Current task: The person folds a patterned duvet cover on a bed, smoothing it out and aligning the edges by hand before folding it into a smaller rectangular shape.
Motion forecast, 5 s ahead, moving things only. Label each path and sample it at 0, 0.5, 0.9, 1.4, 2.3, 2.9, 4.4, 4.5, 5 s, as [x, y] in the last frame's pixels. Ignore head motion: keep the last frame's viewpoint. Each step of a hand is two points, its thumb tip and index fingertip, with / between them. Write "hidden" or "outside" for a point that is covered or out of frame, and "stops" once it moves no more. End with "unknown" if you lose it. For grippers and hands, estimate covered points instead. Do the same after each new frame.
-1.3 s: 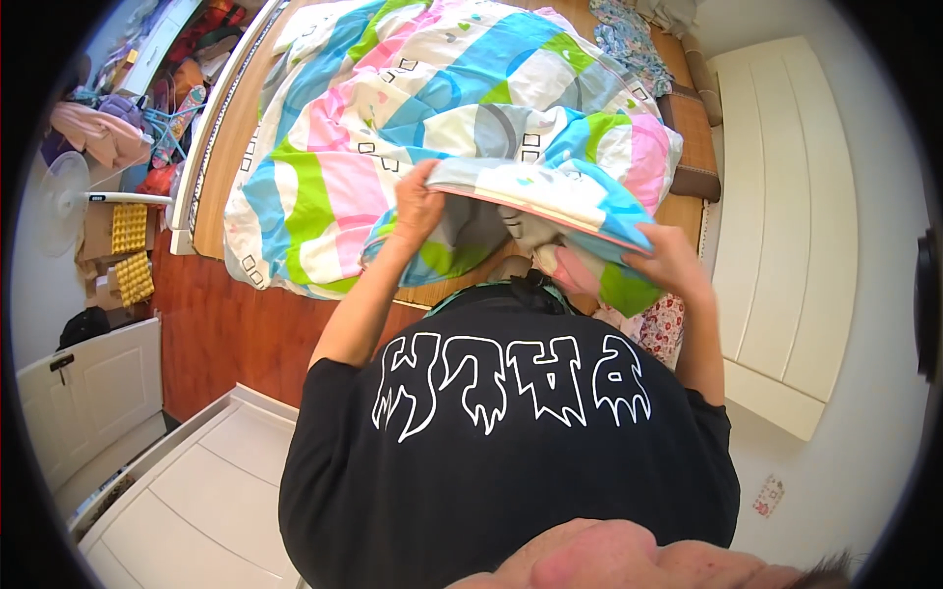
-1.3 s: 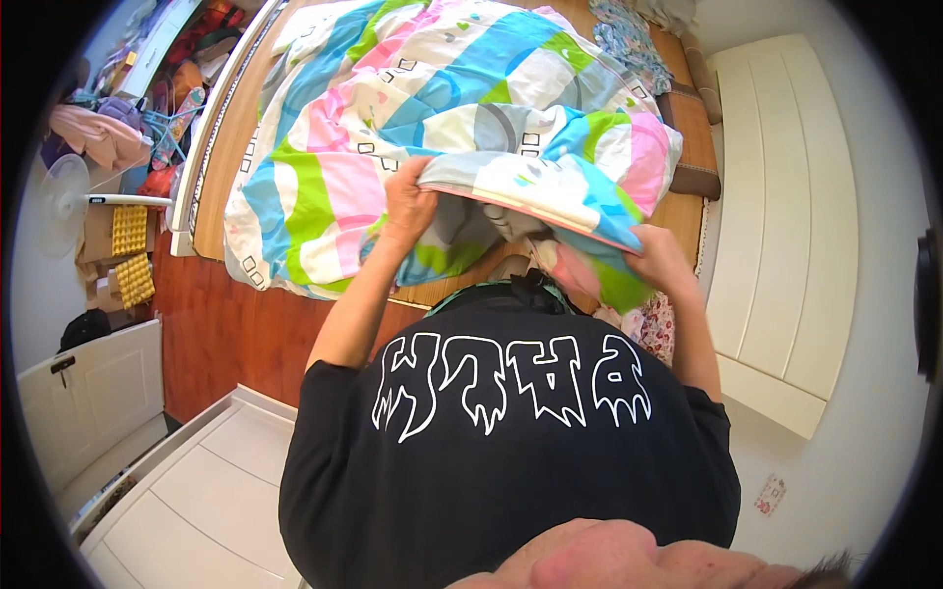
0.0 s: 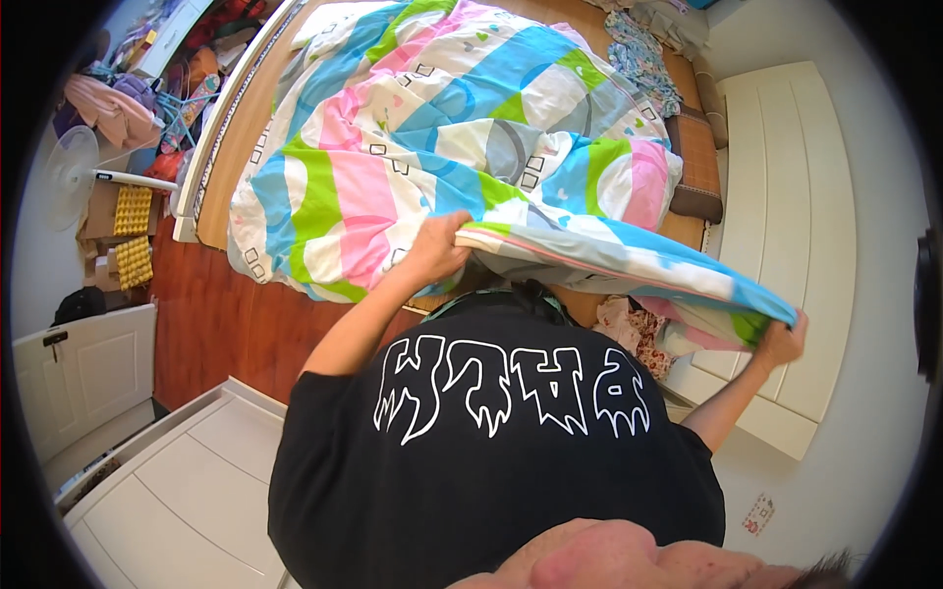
colorful striped duvet cover: [464, 155] [450, 169] [444, 160] [440, 185] [435, 140] [441, 177] [409, 173] [408, 175] [391, 188]
left hand: [473, 240]/[473, 224] [446, 295]/[440, 290] [446, 337]/[447, 336] [460, 371]/[460, 381] [456, 364]/[457, 374] [455, 366]/[454, 367] [379, 246]/[372, 236] [382, 254]/[373, 236] [392, 244]/[393, 237]
right hand: [793, 318]/[799, 315] [675, 334]/[679, 336] [544, 170]/[546, 165] [482, 166]/[492, 171] outside [517, 164]/[520, 165] [587, 261]/[575, 245] [584, 256]/[573, 240] [605, 294]/[595, 283]

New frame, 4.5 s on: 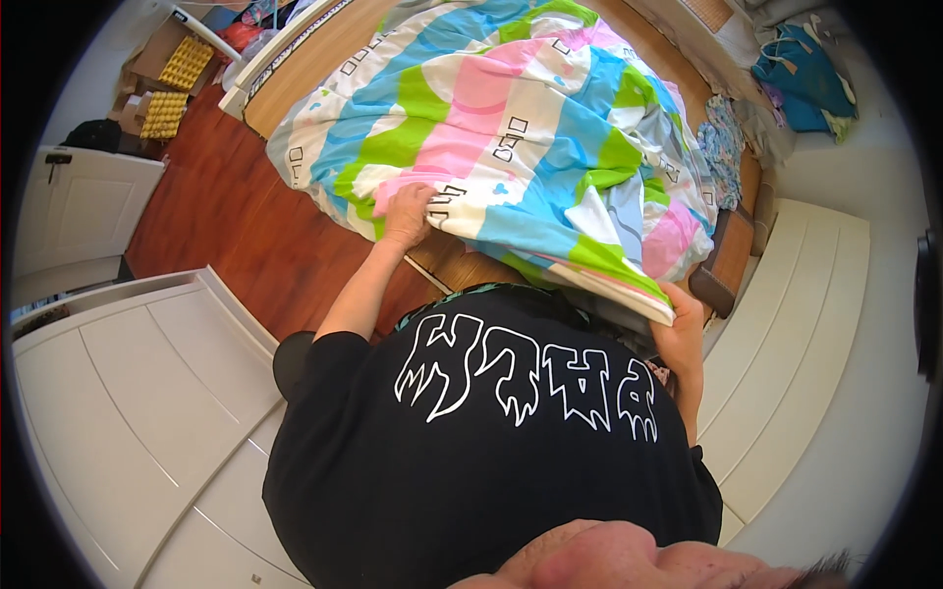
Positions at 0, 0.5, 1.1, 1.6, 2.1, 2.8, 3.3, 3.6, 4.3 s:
colorful striped duvet cover: [513, 155] [492, 158] [497, 158] [520, 143] [504, 149] [533, 150] [507, 156] [491, 158] [500, 150]
left hand: [436, 213]/[436, 193] [451, 209]/[455, 203] [408, 190]/[425, 190] [344, 77]/[360, 70] [360, 200]/[372, 199] [479, 158]/[488, 160] [382, 174]/[394, 169] [340, 196]/[352, 187] [336, 196]/[344, 184]
right hand: [648, 304]/[644, 286] [654, 343]/[648, 330] [669, 383]/[667, 375] [664, 375]/[659, 365] [625, 315]/[622, 313] [646, 406]/[654, 399] [654, 346]/[647, 343] [623, 314]/[617, 315] [645, 297]/[638, 296]

